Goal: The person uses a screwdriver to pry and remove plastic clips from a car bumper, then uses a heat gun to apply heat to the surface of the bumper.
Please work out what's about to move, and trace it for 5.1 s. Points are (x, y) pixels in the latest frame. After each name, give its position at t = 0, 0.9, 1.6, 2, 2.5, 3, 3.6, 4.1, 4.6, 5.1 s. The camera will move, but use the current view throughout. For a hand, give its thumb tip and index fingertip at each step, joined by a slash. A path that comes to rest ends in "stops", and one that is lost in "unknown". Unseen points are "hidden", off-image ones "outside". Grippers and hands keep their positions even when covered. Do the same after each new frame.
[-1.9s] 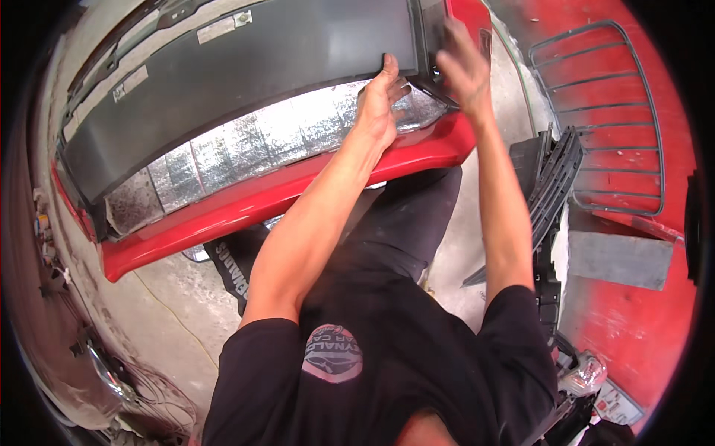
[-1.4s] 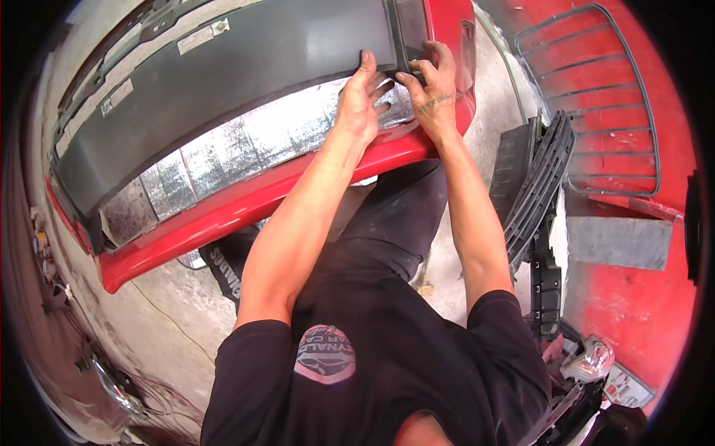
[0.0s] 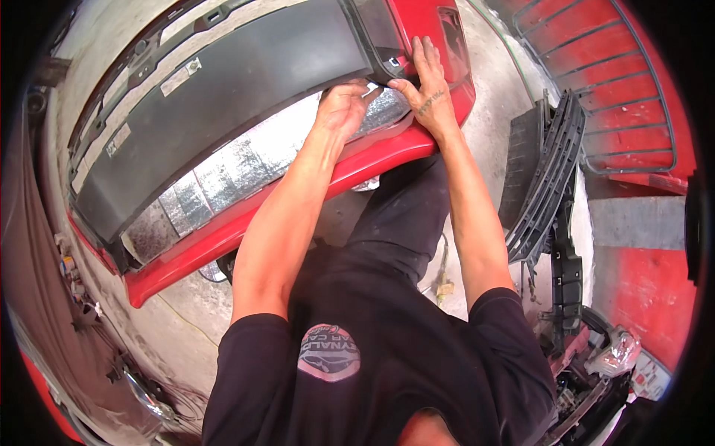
red car bumper with dark grey center panel: (223, 103) (227, 102) (229, 99) (228, 98) (224, 103) (228, 100) (207, 127) (204, 129) (224, 102) (226, 98)
left hand: (364, 88)/(359, 72) (370, 92)/(371, 67) (373, 92)/(370, 65) (386, 97)/(382, 69) (386, 97)/(389, 73) (391, 93)/(398, 77) (399, 74)/(401, 69) (399, 65)/(401, 61) (383, 91)/(382, 62) (374, 86)/(365, 58)
right hand: (390, 81)/(418, 39) (384, 83)/(423, 38) (381, 83)/(422, 40) (408, 71)/(425, 45) (390, 81)/(425, 42) (390, 86)/(429, 40) (407, 86)/(429, 42) (412, 83)/(429, 39) (408, 84)/(422, 37) (411, 72)/(421, 35)

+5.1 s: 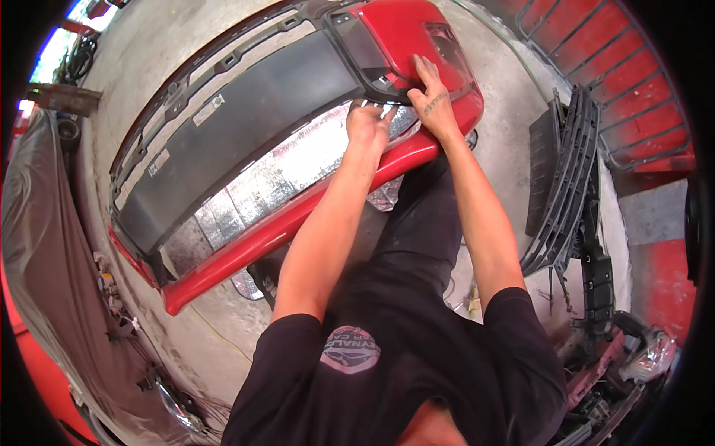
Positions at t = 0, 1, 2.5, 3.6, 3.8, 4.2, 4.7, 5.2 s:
red car bumper with dark grey center panel: (254, 132) (263, 128) (248, 136) (245, 135) (243, 140) (237, 142) (258, 136) (214, 166)
left hand: (383, 111)/(372, 86) (375, 85)/(382, 85) (361, 109)/(361, 101) (295, 64)/(281, 48) (295, 66)/(281, 49) (286, 78)/(280, 53) (176, 227)/(161, 222) (154, 255)/(168, 230)
right hand: (414, 93)/(418, 56) (411, 98)/(417, 59) (386, 117)/(381, 105) (357, 112)/(352, 93) (357, 113)/(352, 92) (371, 109)/(370, 88) (399, 97)/(391, 84) (400, 84)/(392, 74)

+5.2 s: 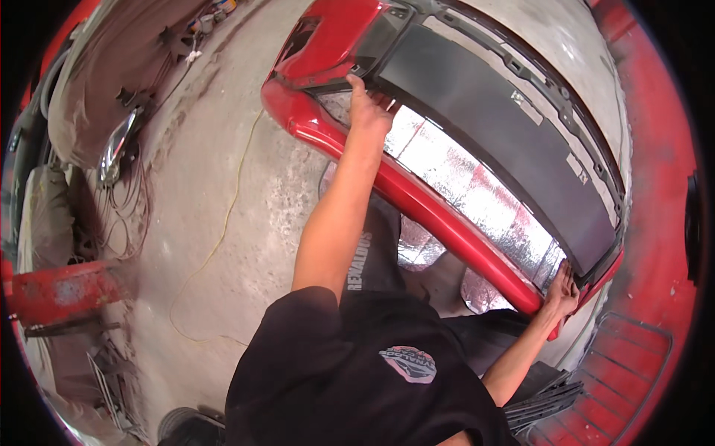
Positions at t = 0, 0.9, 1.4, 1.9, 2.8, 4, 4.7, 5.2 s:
red car bumper with dark grey center panel: (486, 139) (480, 137) (533, 185) (555, 210) (566, 221) (540, 186) stops
left hand: (348, 73)/(378, 82) (365, 74)/(374, 81) (407, 115)/(406, 110) (581, 269)/(591, 272) (587, 269)/(591, 272) (561, 270)/(571, 257) (558, 284)/(569, 267) (563, 278)/(567, 273)
right hand: (573, 283)/(572, 266) (574, 281)/(571, 264) (562, 273)/(562, 256) (558, 270)/(570, 257) (559, 264)/(568, 256) (565, 289)/(578, 289) (581, 303)/(593, 298) (569, 299)/(589, 291)

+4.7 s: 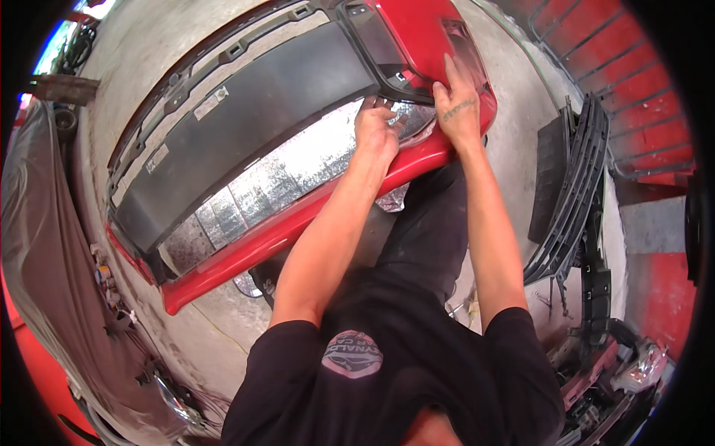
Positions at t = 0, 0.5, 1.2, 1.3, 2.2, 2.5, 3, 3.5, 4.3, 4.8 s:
red car bumper with dark grey center panel: (248, 128) (249, 126) (249, 126) (248, 127) (261, 126) (266, 124) (273, 119) (279, 127) (265, 127) (259, 127)
left hand: (394, 114)/(384, 88) (389, 105)/(385, 96) (388, 112)/(386, 94) (388, 112)/(386, 94) (377, 113)/(378, 88) (372, 114)/(376, 92) (374, 113)/(378, 91) (377, 114)/(380, 83) (379, 114)/(381, 100) (382, 110)/(384, 86)
right hand: (440, 84)/(446, 61) (431, 98)/(436, 62) (389, 87)/(436, 65) (389, 87)/(435, 65) (379, 82)/(423, 61) (380, 84)/(424, 63) (380, 84)/(420, 62) (416, 102)/(423, 67) (376, 94)/(418, 58) (386, 96)/(421, 60)

